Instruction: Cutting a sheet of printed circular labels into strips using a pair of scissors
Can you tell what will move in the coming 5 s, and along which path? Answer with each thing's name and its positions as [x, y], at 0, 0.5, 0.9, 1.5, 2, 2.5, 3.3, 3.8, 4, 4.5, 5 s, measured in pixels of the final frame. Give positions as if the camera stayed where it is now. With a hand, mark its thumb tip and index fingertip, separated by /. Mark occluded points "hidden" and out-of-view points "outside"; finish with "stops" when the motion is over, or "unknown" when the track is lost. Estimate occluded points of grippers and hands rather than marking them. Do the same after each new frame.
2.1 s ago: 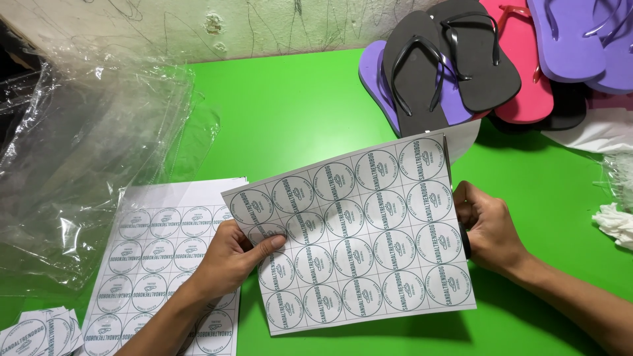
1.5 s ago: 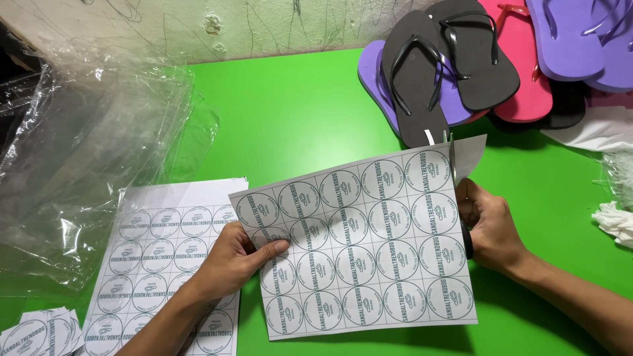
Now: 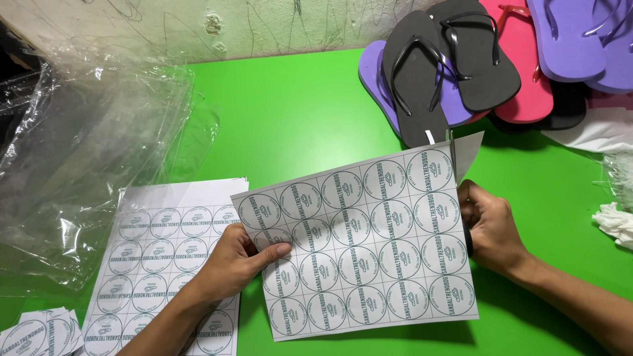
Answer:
sheet of printed circular labels: [362, 246] [349, 235] [333, 182] [339, 284] [298, 190] [263, 168] [269, 162] [270, 164] [270, 164] [270, 165] [271, 159]
black-handled scissors: [459, 206] [473, 182] [486, 187] [479, 214] [464, 197] [432, 229] [426, 251] [426, 252] [425, 251] [426, 252] [429, 245]
wide white paper strip: [465, 162] [422, 189] stops
left hand: [291, 250]/[287, 258] [280, 238]/[287, 231] [266, 220]/[243, 254] [270, 267]/[319, 250] [266, 219]/[273, 220] [248, 204]/[249, 210] [253, 213]/[256, 223] [255, 215]/[257, 228] [255, 215]/[258, 231] [256, 214]/[262, 221] [264, 220]/[263, 237]
right hand: [435, 227]/[455, 218] [463, 204]/[451, 194] [442, 217]/[455, 191] [454, 246]/[453, 220] [440, 223]/[444, 200] [418, 260]/[435, 240] [411, 284]/[424, 255] [410, 284]/[426, 256] [410, 284]/[427, 255] stops

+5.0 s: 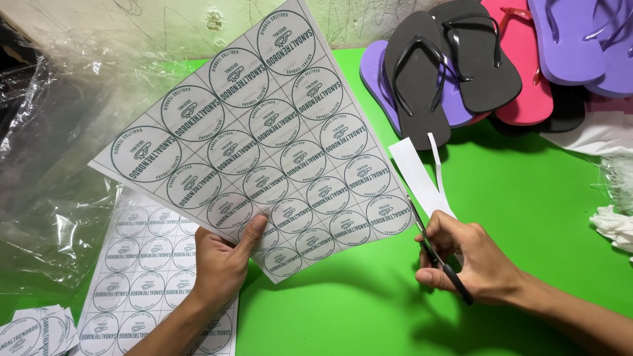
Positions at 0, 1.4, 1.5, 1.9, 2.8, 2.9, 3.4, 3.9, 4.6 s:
left hand: [266, 217]/[265, 235] [268, 220]/[268, 229] [268, 220]/[269, 227] [268, 221]/[267, 206] [267, 220]/[266, 212] [267, 220]/[268, 213] [268, 222]/[264, 206] stops

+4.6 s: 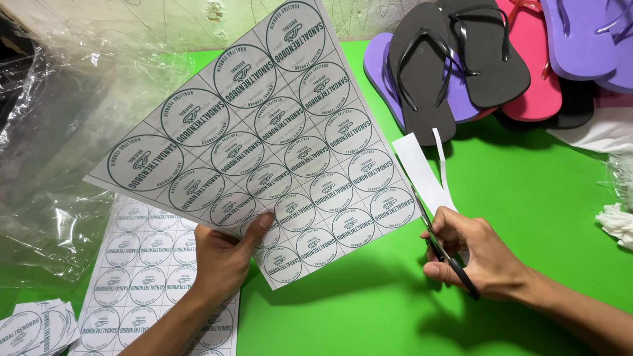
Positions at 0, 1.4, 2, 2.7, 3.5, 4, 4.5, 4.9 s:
sheet of printed circular labels: [277, 155] [275, 153] [274, 153] [274, 153] [274, 153] [293, 165] stops
left hand: [269, 217]/[265, 201] [268, 217]/[265, 200] [269, 217]/[268, 202] [268, 217]/[268, 204] [268, 217]/[268, 204] [279, 224]/[277, 206] stops
right hand: [423, 273]/[440, 245] [420, 271]/[440, 248] [420, 269]/[441, 248] [420, 267]/[442, 246] [420, 266]/[443, 246] [422, 269]/[442, 246] [419, 259]/[443, 246] [420, 259]/[444, 246]

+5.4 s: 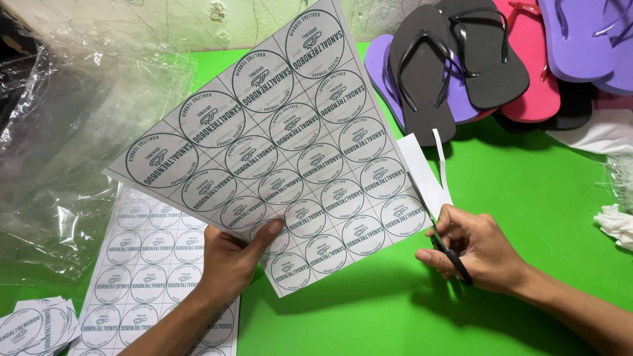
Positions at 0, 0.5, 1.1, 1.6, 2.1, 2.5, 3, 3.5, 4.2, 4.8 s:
sheet of printed circular labels: [293, 161] [293, 161] [304, 176] [305, 175] [305, 175] [304, 175] [300, 172] [321, 193] [327, 202] [326, 200]
left hand: [281, 223]/[277, 204] [281, 225]/[280, 210] [288, 233]/[286, 209] [289, 235]/[282, 250] [289, 234]/[283, 245] [289, 235]/[289, 227] [274, 225]/[235, 264] [286, 230]/[255, 263] [292, 232]/[261, 258] [291, 228]/[272, 244]

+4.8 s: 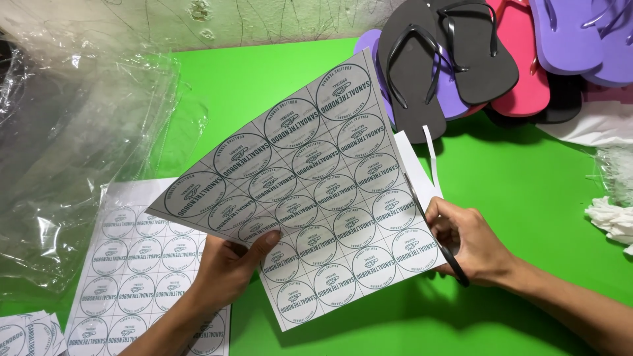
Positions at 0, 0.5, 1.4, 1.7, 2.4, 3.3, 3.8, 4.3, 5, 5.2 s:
sheet of printed circular labels: [314, 203] [316, 205] [316, 205] [316, 205] [317, 205] [316, 204] [315, 204] [315, 204] [323, 218] [328, 223]
left hand: [278, 233]/[259, 250] [279, 238]/[264, 251] [279, 238]/[268, 246] [279, 238]/[251, 258] [278, 237]/[255, 257] [278, 238]/[246, 263] [278, 238]/[250, 262] [277, 237]/[271, 241] [281, 242]/[262, 259] [287, 246]/[258, 269]
right hand: [417, 261]/[432, 235] [420, 259]/[434, 235] [414, 264]/[436, 238] [415, 265]/[437, 239] [413, 267]/[434, 240] [414, 263]/[438, 239] [414, 257]/[437, 240] [413, 254]/[436, 239] [433, 255]/[437, 235] [430, 251]/[438, 236]

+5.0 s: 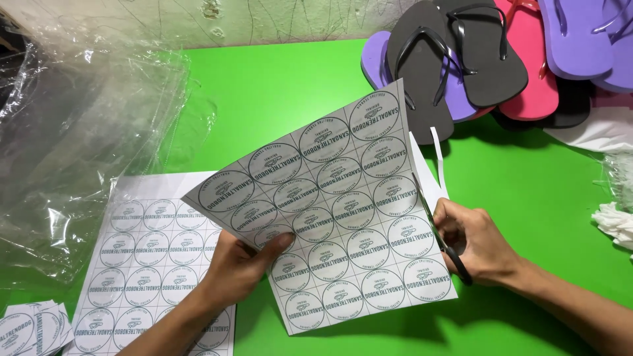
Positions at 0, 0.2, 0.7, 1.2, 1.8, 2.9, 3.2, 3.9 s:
sheet of printed circular labels: [331, 216] [336, 221] [343, 225] stops
left hand: [290, 238]/[271, 254] [295, 242]/[266, 264] [297, 246]/[269, 263] [297, 247]/[303, 234] [300, 250]/[307, 229] [300, 251]/[306, 234] stops
right hand: [440, 256]/[444, 236] [437, 251]/[445, 236] [425, 248]/[444, 236] [423, 250]/[445, 238] stops

